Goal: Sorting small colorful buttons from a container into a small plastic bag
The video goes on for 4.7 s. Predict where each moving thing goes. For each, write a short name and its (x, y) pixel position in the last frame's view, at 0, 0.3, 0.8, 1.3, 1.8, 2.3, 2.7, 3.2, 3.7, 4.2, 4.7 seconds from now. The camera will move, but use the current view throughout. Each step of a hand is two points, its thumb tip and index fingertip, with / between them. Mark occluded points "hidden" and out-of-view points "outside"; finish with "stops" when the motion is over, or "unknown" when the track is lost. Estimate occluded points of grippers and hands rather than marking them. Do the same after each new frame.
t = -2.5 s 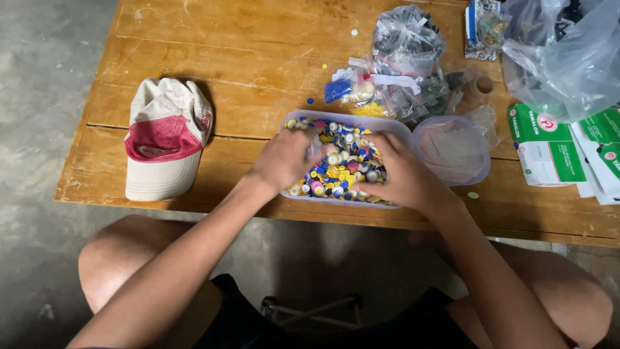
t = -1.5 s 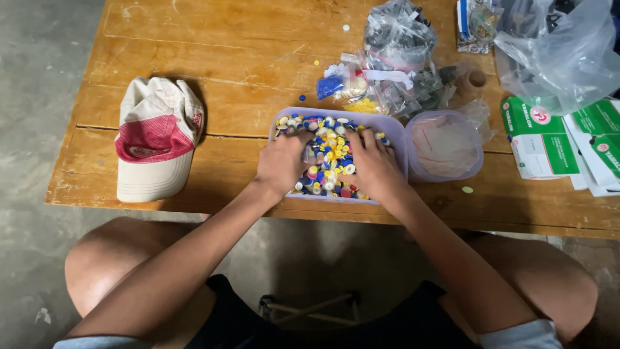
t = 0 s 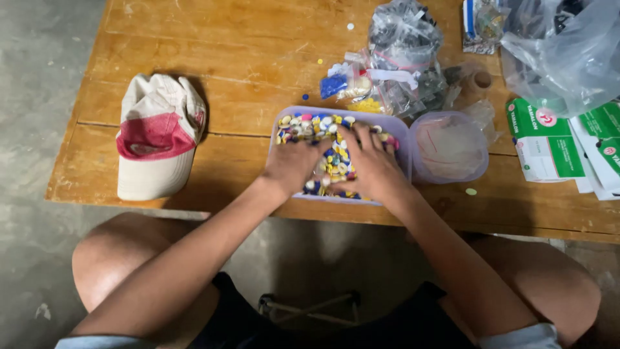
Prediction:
small crumpled clear plastic bag: (321, 165) (311, 158) (309, 157) (306, 169) (316, 173) (315, 171) (316, 171) (314, 169) (324, 167) (322, 149) (327, 154)
left hand: (322, 177)/(329, 145) (300, 157)/(314, 147) (305, 166)/(310, 152) (304, 190)/(310, 162) (309, 182)/(319, 156) (309, 179)/(315, 159) (310, 179)/(316, 157) (313, 191)/(321, 160) (343, 180)/(337, 166) (346, 163)/(339, 165) (342, 153)/(346, 162)
right hand: (333, 190)/(339, 128) (347, 160)/(347, 129) (362, 154)/(362, 143) (369, 196)/(356, 138) (355, 193)/(349, 136) (372, 182)/(380, 153) (371, 163)/(361, 156) (381, 200)/(367, 148) (377, 189)/(380, 175) (363, 148)/(357, 144) (363, 137)/(356, 131)

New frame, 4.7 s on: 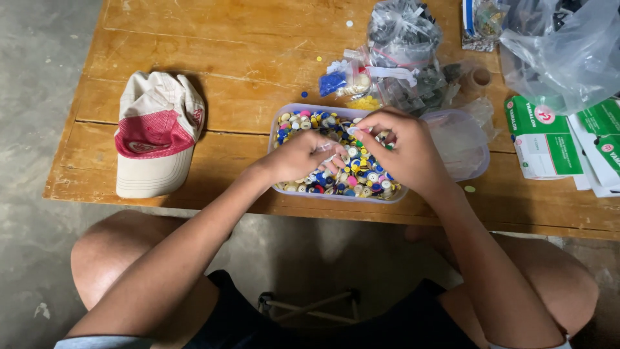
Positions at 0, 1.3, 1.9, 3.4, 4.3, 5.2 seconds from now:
small crumpled clear plastic bag: (326, 152) (312, 179) (326, 156) hidden (318, 160) (329, 145)
left hand: (341, 151)/(346, 159) (318, 194)/(308, 176) (325, 165)/(318, 153) (285, 185)/(313, 145) (307, 181)/(327, 144) (349, 160)/(343, 161)
right hand: (362, 134)/(355, 128) (352, 194)/(342, 137) (346, 166)/(345, 127) (372, 195)/(354, 131) (366, 177)/(364, 149) (346, 144)/(338, 139)

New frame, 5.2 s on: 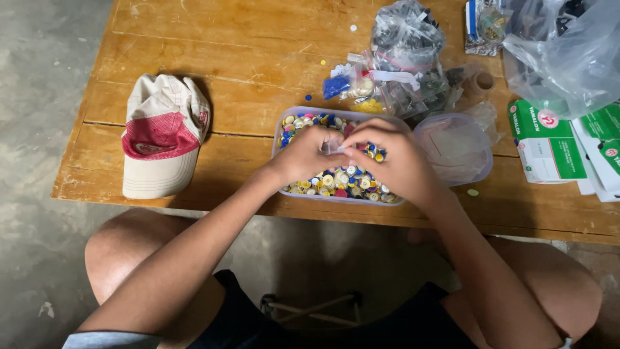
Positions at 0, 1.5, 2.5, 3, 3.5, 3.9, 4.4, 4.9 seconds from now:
small crumpled clear plastic bag: (332, 146) (324, 155) (328, 145) (322, 136) (316, 141) (317, 140) (316, 176) (325, 172)
left hand: (352, 162)/(346, 162) (323, 166)/(328, 152) (332, 156)/(331, 137) (337, 145)/(337, 139) (332, 146)/(329, 150) (336, 157)/(338, 147) (322, 192)/(315, 181) (323, 180)/(326, 175)
right hand: (348, 145)/(341, 140) (373, 195)/(367, 128) (351, 165)/(351, 129) (348, 153)/(348, 140) (363, 155)/(352, 144) (364, 175)/(358, 140) (373, 196)/(362, 138) (352, 189)/(352, 133)

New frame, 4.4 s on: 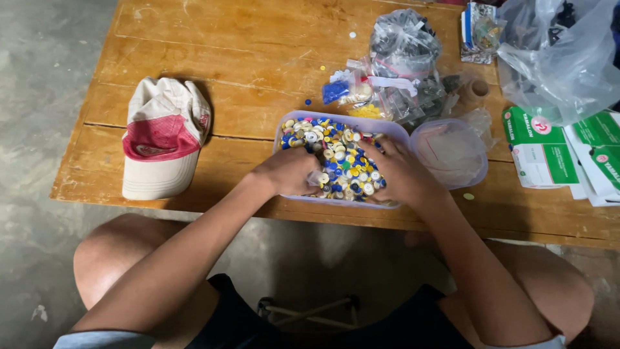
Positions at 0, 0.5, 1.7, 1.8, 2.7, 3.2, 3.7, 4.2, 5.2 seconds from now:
small crumpled clear plastic bag: (315, 178) (324, 175) (326, 156) (325, 155) (313, 174) (326, 167) (335, 156) (327, 146) (319, 175)
left hand: (320, 194)/(314, 183) (322, 182)/(325, 178) (332, 169)/(337, 155) (332, 167)/(335, 155) (312, 193)/(303, 175) (322, 177)/(323, 170) (336, 155)/(343, 147) (330, 150)/(343, 138) (309, 179)/(306, 171)
right hand: (371, 198)/(360, 141) (350, 191)/(350, 137) (350, 156)/(346, 142) (352, 157)/(347, 142) (337, 198)/(335, 139) (334, 180)/(339, 142) (353, 165)/(351, 143) (357, 148)/(350, 132) (368, 161)/(366, 160)

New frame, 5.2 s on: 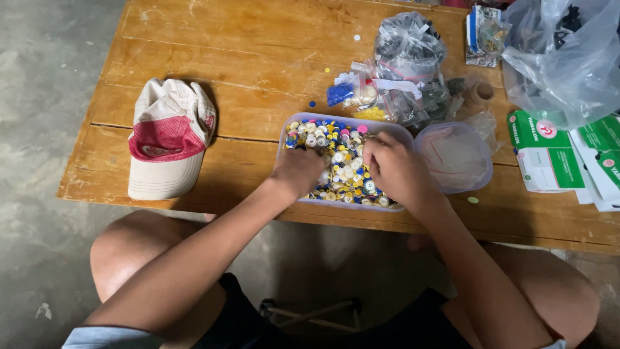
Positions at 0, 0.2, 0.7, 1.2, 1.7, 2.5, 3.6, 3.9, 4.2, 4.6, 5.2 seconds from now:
small crumpled clear plastic bag: (324, 176) (334, 176) (326, 146) (334, 163) (308, 130) (315, 137) (318, 163) (328, 165) (330, 157) (327, 147) (330, 139)
left hand: (313, 181)/(310, 173) (324, 183)/(326, 176) (320, 163)/(313, 152) (327, 177)/(323, 171) (306, 135)/(310, 131) (318, 150)/(313, 145) (316, 178)/(313, 161) (326, 176)/(330, 165) (335, 165)/(340, 154) (338, 158)/(343, 148) (342, 139)/(345, 149)
right hand: (373, 163)/(370, 163) (365, 167)/(367, 158) (361, 166)/(360, 158) (368, 156)/(367, 153) (328, 192)/(321, 143) (323, 181)/(309, 166) (365, 197)/(384, 161) (359, 184)/(361, 157) (349, 174)/(351, 147) (358, 167)/(353, 142) (359, 152)/(349, 141)

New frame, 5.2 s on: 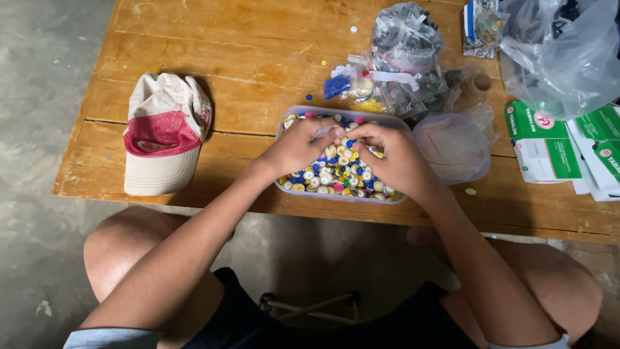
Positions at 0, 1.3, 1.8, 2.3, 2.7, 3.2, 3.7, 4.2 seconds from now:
small crumpled clear plastic bag: (327, 132) (412, 94) (414, 113) (414, 113) hidden hidden hidden hidden
small flat clear zip bag: hidden hidden hidden hidden (371, 136) (346, 142) (374, 129) (337, 151)
left hand: (339, 131)/(343, 142) (337, 162)/(338, 145) (339, 164)/(338, 143) (332, 173)/(339, 145) (342, 162)/(339, 137) (356, 114)/(366, 115) (356, 120)/(362, 116) (367, 121)/(374, 135)
right hand: (356, 145)/(346, 134) (428, 94)/(425, 88) (445, 109)/(450, 108) (446, 135)/(436, 139) (387, 129)/(381, 121) (373, 122)/(368, 116) (374, 127)/(363, 124) (364, 138)/(362, 126)

